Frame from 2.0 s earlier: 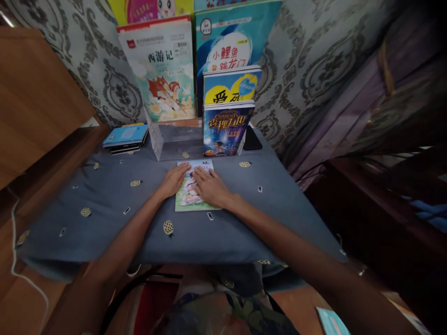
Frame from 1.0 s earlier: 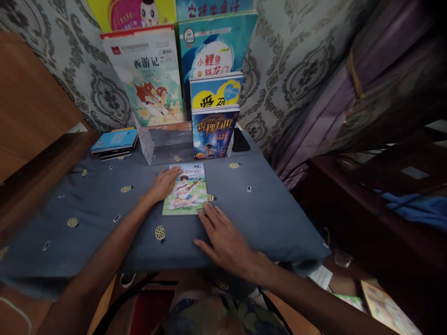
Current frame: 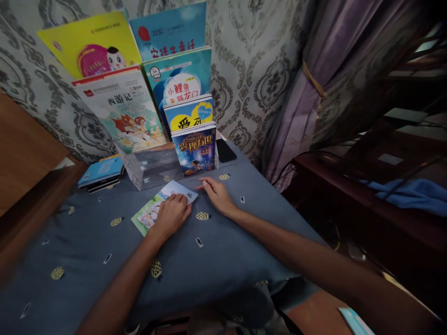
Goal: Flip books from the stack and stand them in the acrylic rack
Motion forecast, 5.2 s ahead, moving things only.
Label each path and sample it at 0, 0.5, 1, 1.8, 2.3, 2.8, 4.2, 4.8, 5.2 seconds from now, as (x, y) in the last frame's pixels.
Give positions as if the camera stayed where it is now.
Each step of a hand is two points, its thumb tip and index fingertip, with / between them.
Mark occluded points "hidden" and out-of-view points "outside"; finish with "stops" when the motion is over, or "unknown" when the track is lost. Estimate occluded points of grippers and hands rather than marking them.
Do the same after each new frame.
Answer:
book with boy playing guitar on cover: (164, 207) (164, 207) (165, 207) (164, 209) (161, 209) (159, 215) (160, 212) (157, 216) (156, 217)
left hand: (189, 204)/(187, 205) (189, 202)/(187, 205) (190, 205)/(187, 205) (195, 210)/(198, 199) (194, 211)/(198, 201) (192, 204)/(190, 193) (180, 210)/(183, 201) (175, 219)/(182, 212) (175, 228)/(182, 219)
right hand: (203, 181)/(197, 181) (202, 184)/(196, 182) (199, 188)/(193, 190) (198, 195)/(196, 197) (197, 200)/(193, 200) (194, 200)/(185, 191) (189, 199)/(176, 193) (188, 207)/(175, 201) (186, 212)/(171, 206)

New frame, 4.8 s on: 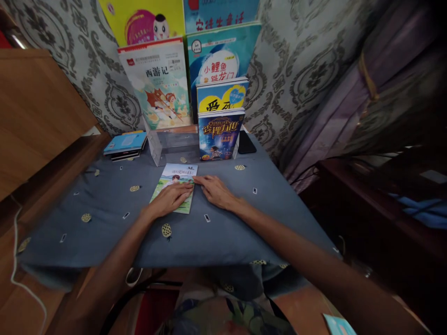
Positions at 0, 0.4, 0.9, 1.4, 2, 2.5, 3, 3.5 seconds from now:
left hand: (190, 194)/(196, 190) (189, 201)/(195, 196) (187, 215)/(193, 207) (189, 224)/(191, 213) (173, 222)/(177, 212) (158, 216)/(163, 211) (162, 223)/(168, 214) (163, 223)/(169, 214)
right hand: (202, 187)/(190, 179) (199, 190)/(187, 183) (198, 198)/(184, 191) (197, 213)/(181, 208) (195, 217)/(180, 215) (198, 215)/(186, 216) (176, 236)/(164, 217) (159, 199)/(154, 189)

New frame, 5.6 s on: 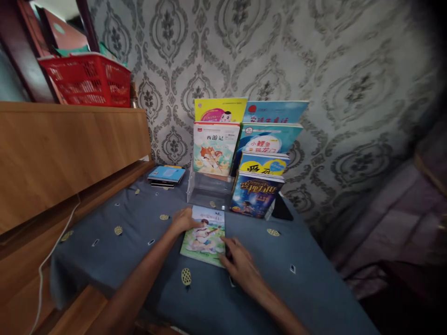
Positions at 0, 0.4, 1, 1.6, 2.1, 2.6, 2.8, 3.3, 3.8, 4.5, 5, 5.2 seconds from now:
book with boy playing guitar on cover: (205, 234) (208, 232) (212, 216) (207, 214) (208, 208) (210, 154) (208, 159) (209, 168) stops
right hand: (223, 254)/(218, 240) (223, 254)/(220, 239) (228, 233)/(225, 226) (224, 229)/(224, 229) (222, 222)/(220, 220) unknown

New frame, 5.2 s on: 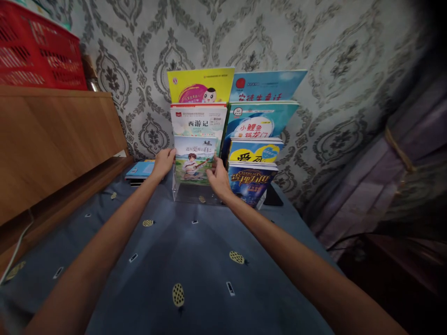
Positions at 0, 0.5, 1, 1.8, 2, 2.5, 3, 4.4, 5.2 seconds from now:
blue-backed book with girl in hat on cover: (141, 169) (141, 169) (141, 169) (141, 169) (146, 169) (149, 167) (145, 177) (249, 275) (288, 285)
left hand: (175, 149)/(175, 158) (173, 151)/(174, 159) (173, 155)/(175, 159) (155, 185)/(155, 180) (155, 182)/(150, 173) (163, 179)/(158, 176) (153, 192)/(151, 187) (210, 255)/(206, 229) (140, 211)/(137, 204)
right hand: (208, 170)/(210, 153) (208, 173)/(208, 154) (209, 176)/(208, 157) (210, 207)/(204, 191) (208, 226)/(200, 213) (207, 227)/(199, 219) (206, 228)/(198, 224) (225, 219)/(216, 209) (230, 229)/(218, 221)

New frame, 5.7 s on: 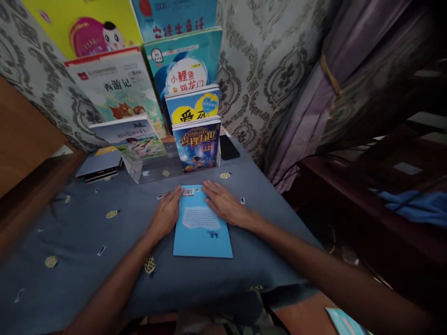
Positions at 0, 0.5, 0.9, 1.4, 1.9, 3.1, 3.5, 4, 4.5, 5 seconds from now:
blue-backed book with girl in hat on cover: (201, 220) (199, 217) (195, 214) (194, 215) (194, 216) (194, 209) (193, 209) (191, 213) (189, 215) (188, 215)
left hand: (176, 202)/(184, 188) (173, 201)/(181, 191) (173, 197)/(179, 189) (197, 192)/(208, 181) (202, 200)/(213, 199) (189, 206)/(193, 197) (174, 207)/(179, 198) (181, 247)/(186, 229) (178, 246)/(184, 230) (181, 248)/(189, 236)
right hand: (205, 200)/(197, 189) (213, 195)/(204, 185) (206, 189)/(197, 181) (211, 187)/(200, 174) (210, 187)/(199, 179) (206, 193)/(198, 183) (206, 194)/(198, 185) (209, 204)/(200, 201) (191, 265)/(175, 250) (222, 254)/(208, 243)

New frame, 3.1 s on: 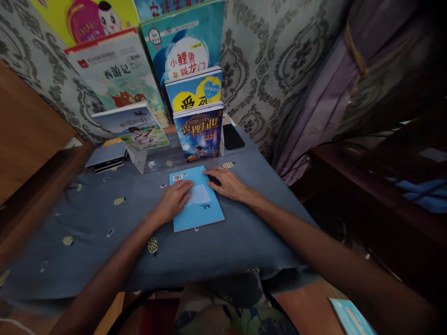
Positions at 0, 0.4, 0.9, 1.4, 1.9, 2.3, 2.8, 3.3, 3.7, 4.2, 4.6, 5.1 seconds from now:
blue-backed book with girl in hat on cover: (195, 197) (195, 197) (193, 198) (192, 198) (191, 199) (192, 199) (194, 199) (193, 205) (193, 241) (175, 217) (182, 184) (190, 197)
left hand: (191, 194)/(195, 187) (176, 195)/(181, 188) (182, 232)/(187, 216) (180, 231)/(185, 217) (182, 233)/(190, 222) (203, 199)/(209, 191) (200, 176)/(206, 170) (189, 184)/(194, 176) (191, 211)/(198, 198) (160, 190)/(182, 201) (151, 181)/(169, 177) (169, 191)/(169, 180)
right hand: (208, 182)/(201, 173) (208, 183)/(200, 174) (210, 193)/(202, 190) (191, 248)/(176, 234) (221, 239)/(208, 229) (223, 240)/(209, 230) (223, 240)/(208, 231) (216, 244)/(206, 222) (231, 269)/(210, 264) (197, 213)/(201, 215) (200, 186)/(207, 194) (202, 189)/(205, 187)

